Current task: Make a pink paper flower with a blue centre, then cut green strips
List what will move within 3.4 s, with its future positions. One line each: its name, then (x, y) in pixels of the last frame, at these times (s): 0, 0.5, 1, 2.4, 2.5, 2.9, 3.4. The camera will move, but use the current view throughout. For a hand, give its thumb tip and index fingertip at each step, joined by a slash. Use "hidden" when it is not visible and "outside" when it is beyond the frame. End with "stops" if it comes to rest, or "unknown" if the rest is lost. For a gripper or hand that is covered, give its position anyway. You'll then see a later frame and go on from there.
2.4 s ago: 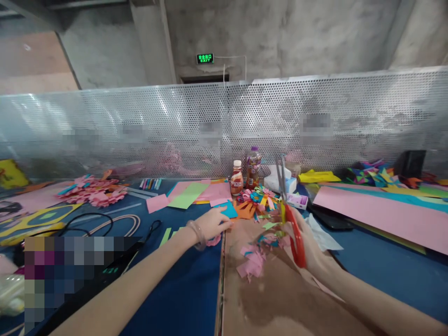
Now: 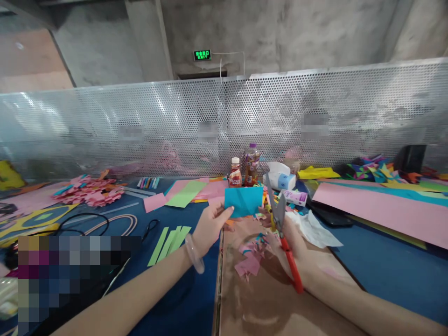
small blue paper rectangle: (244, 201) (257, 223) (262, 236) stops
left hand: (237, 207)/(240, 204) (259, 234)/(264, 234) (261, 241)/(260, 229) (256, 240)/(251, 223) (256, 240)/(251, 224) (253, 241)/(253, 233) (248, 238)/(257, 229)

